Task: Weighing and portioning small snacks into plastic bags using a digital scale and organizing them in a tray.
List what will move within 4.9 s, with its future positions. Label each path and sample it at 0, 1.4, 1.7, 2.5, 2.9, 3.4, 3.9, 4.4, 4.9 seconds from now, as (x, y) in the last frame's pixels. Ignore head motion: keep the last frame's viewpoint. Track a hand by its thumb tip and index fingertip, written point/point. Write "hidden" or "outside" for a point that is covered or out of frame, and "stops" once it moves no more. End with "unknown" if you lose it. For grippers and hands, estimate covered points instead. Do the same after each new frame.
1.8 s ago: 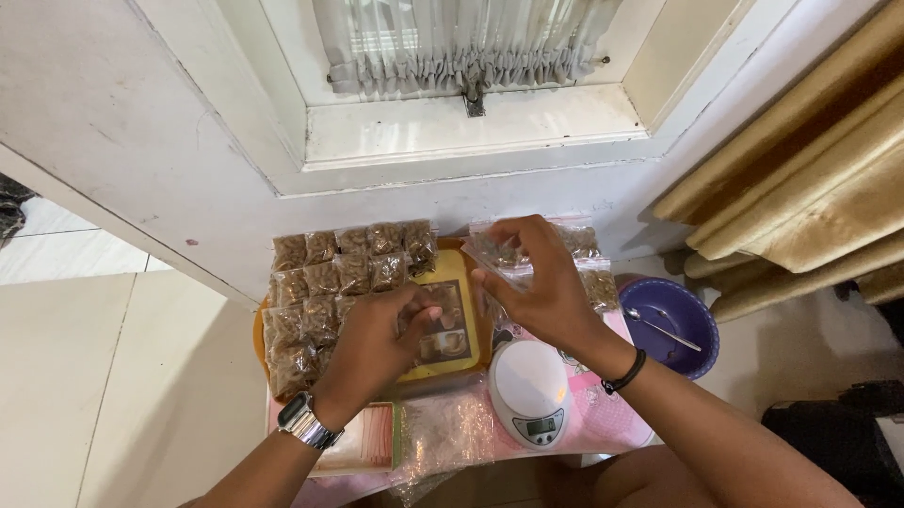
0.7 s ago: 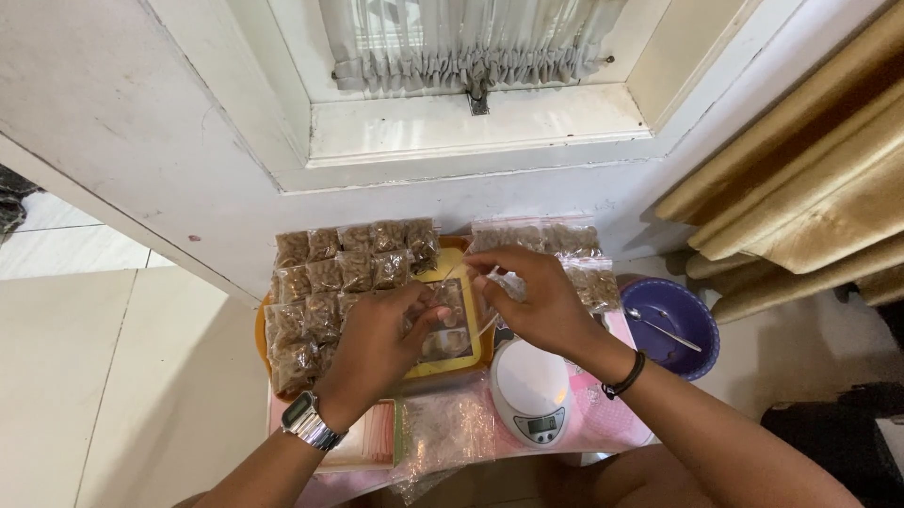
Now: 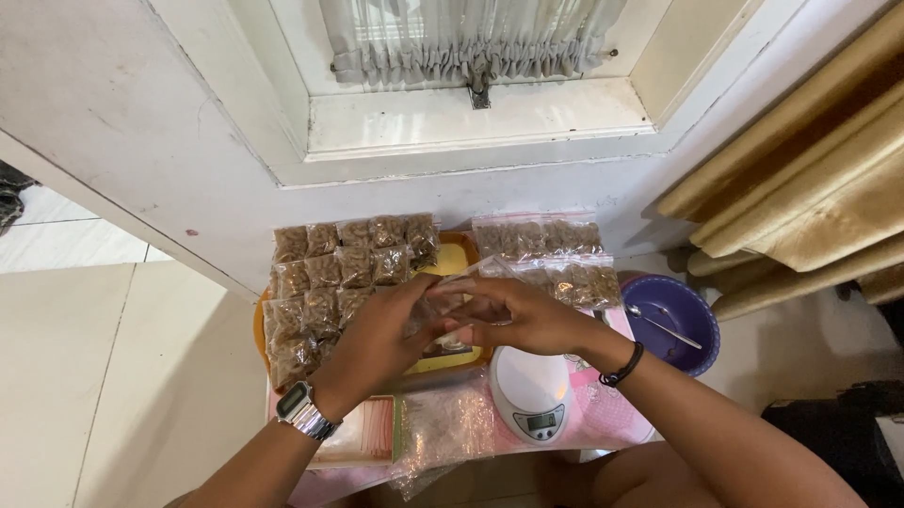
large clear plastic bag: (452, 302) (429, 304) (439, 304) (452, 311) (452, 313) stops
small zip packet of brown snacks: hidden hidden hidden (517, 252) (513, 270) (511, 278) (509, 268) (534, 317) (531, 362)
left hand: (454, 330)/(451, 287) (409, 295)/(408, 263) (412, 298)/(410, 269) (423, 318)/(422, 292) (418, 318)/(423, 295) (419, 320)/(421, 305) (418, 325)/(420, 310) stops
right hand: (456, 336)/(425, 291) (456, 337)/(460, 331) (462, 333)/(451, 302) (512, 248)/(504, 238) (516, 272)/(509, 252) (506, 266)/(500, 264) (512, 295)/(509, 263) (528, 315)/(523, 314) (538, 351)/(519, 338)

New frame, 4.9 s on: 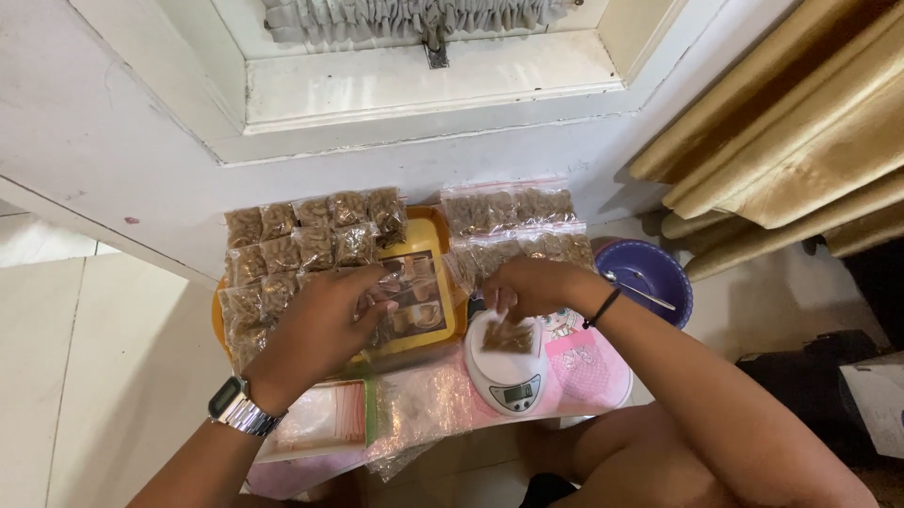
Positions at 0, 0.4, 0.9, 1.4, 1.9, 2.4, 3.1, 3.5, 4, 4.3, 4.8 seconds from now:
large clear plastic bag: (421, 298) (421, 301) (425, 300) (425, 301) (424, 300) (426, 301) (433, 305) (431, 309) (434, 312) stops
small zip packet of brown snacks: (507, 334) (502, 335) (502, 335) (502, 335) (502, 335) (503, 337) (499, 313) (479, 274) (461, 257) (450, 273) (429, 291)
left hand: (382, 308)/(392, 286) (382, 310)/(391, 285) (385, 315)/(392, 294) (385, 313)/(395, 290) (385, 310)/(393, 283) (391, 310)/(400, 282) (397, 324)/(406, 293) (405, 330)/(409, 296) (417, 339)/(423, 309) (427, 333)/(418, 312) (447, 315)/(433, 324)
right hand: (513, 323)/(494, 311) (492, 307)/(487, 298) (499, 308)/(488, 298) (507, 318)/(501, 305) (511, 326)/(501, 311) (516, 338)/(505, 321) (509, 306)/(496, 297) (490, 269)/(478, 256) (481, 249)/(473, 222) (467, 270)/(459, 239) (439, 273)/(433, 260)

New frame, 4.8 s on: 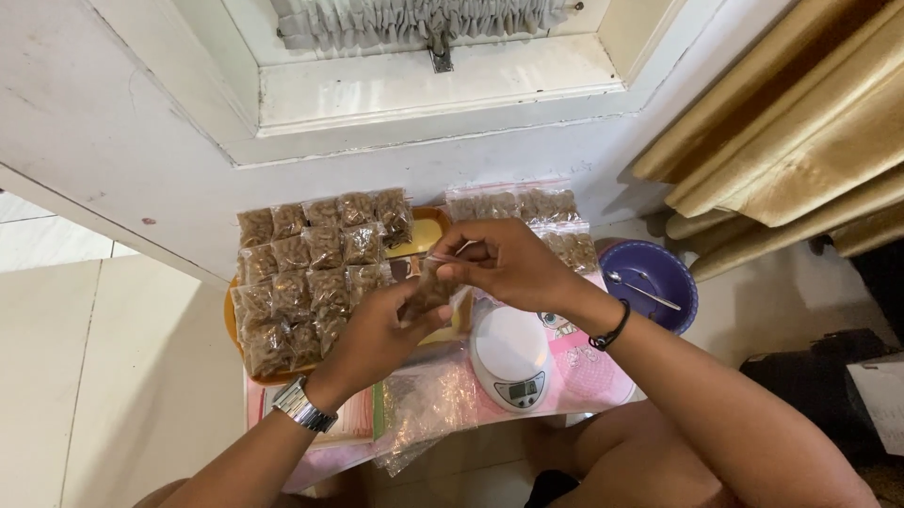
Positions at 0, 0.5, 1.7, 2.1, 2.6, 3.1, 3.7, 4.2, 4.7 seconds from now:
small zip packet of brown snacks: (432, 286) (435, 284) (425, 295) (429, 298) (439, 297) (437, 297) (434, 299) (434, 306) (427, 289)
left hand: (450, 311)/(436, 320) (450, 299)/(456, 304) (458, 308)/(455, 309) (459, 317)/(447, 318) (459, 321)/(448, 292) (458, 321)/(459, 309) (458, 331)/(438, 279) (466, 329)/(442, 283) (440, 288)/(439, 315)
right hand: (442, 269)/(436, 257) (440, 262)/(438, 250) (445, 287)/(425, 263) (439, 306)/(422, 271) (450, 285)/(431, 243) (451, 268)/(431, 235) (441, 270)/(433, 230) (456, 317)/(454, 309) (455, 235)/(453, 225)

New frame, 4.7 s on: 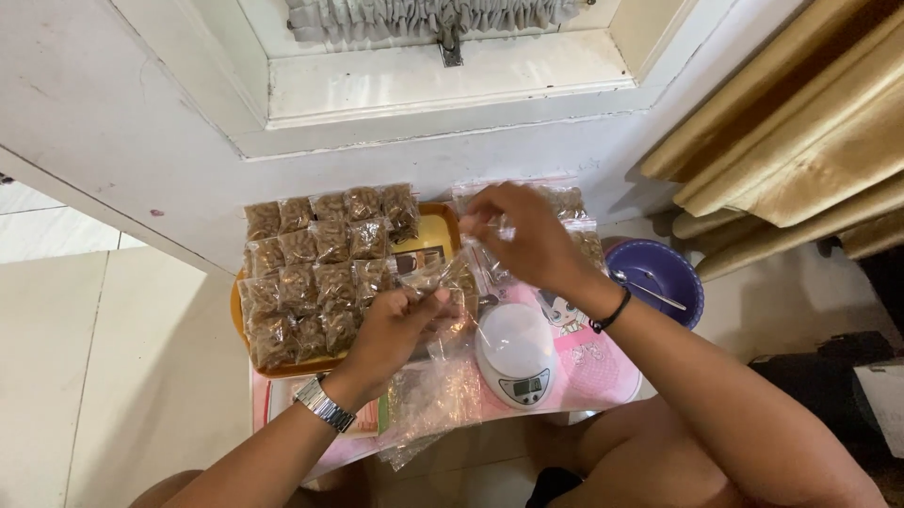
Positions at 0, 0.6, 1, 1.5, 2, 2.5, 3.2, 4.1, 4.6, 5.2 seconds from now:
large clear plastic bag: (455, 301) (455, 288) (448, 289) (445, 284) (429, 265) (389, 228) (388, 233) (436, 263) (441, 268) (445, 273)
small zip packet of brown snacks: (436, 284) (440, 267) (437, 262) (431, 258) (415, 240) (352, 208) (365, 213) (417, 241) (421, 245) (427, 249)
small zip packet of brown snacks: hidden hidden hidden hidden hidden hidden hidden hidden (490, 295) (510, 294)
left hand: (449, 283)/(448, 310) (427, 277)/(428, 307) (436, 268)/(441, 301) (439, 268)/(428, 313) (402, 256)/(397, 287) (344, 212)/(343, 244) (349, 217)/(339, 253) (399, 255)/(399, 280) (403, 259)/(408, 276) (409, 262)/(414, 275)
right hand: (465, 230)/(463, 220) (488, 251)/(478, 244) (472, 253)/(462, 244) (465, 244)/(459, 238) (469, 216)/(466, 181) (459, 281)/(456, 272) (414, 301)/(414, 284) (476, 281)/(474, 269) (474, 293)/(471, 272) (494, 302)/(490, 290)

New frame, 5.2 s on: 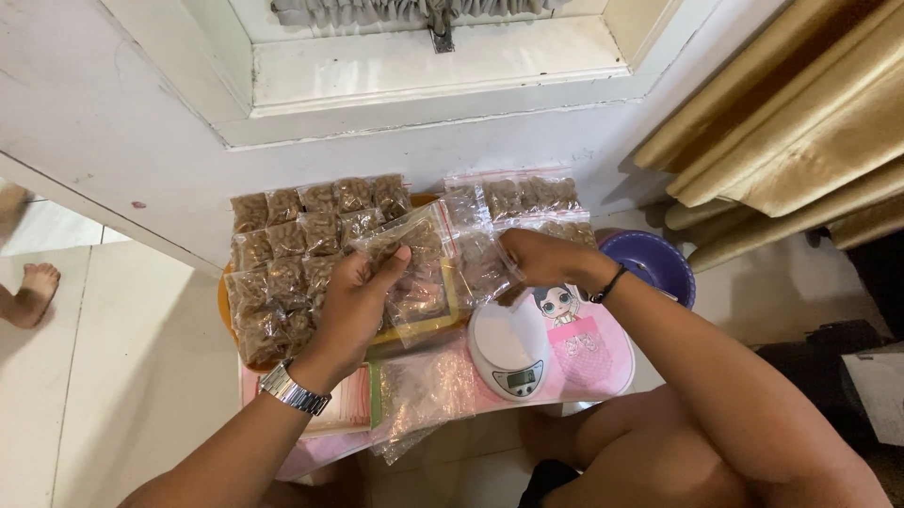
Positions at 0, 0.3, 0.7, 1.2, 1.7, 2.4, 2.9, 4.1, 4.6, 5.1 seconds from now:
small zip packet of brown snacks: (506, 285) (506, 301) (503, 311) (510, 312) (509, 321) (509, 321) (509, 321) (524, 193) (505, 221) (482, 236)
left hand: (403, 253)/(408, 266) (405, 255)/(410, 271) (402, 259)/(405, 277) (404, 253)/(408, 272) (404, 251)/(411, 268) (403, 251)/(407, 275) (405, 252)/(408, 272) (399, 253)/(404, 279) (398, 251)/(405, 269) (419, 253)/(430, 262)
right hand: (490, 293)/(485, 282) (496, 313)/(486, 285) (498, 327)/(488, 296) (517, 316)/(513, 304) (518, 307)/(518, 289) (514, 310)/(522, 296) (516, 321)/(518, 305) (538, 189)/(534, 158) (521, 217)/(505, 188) (495, 246)/(480, 214)

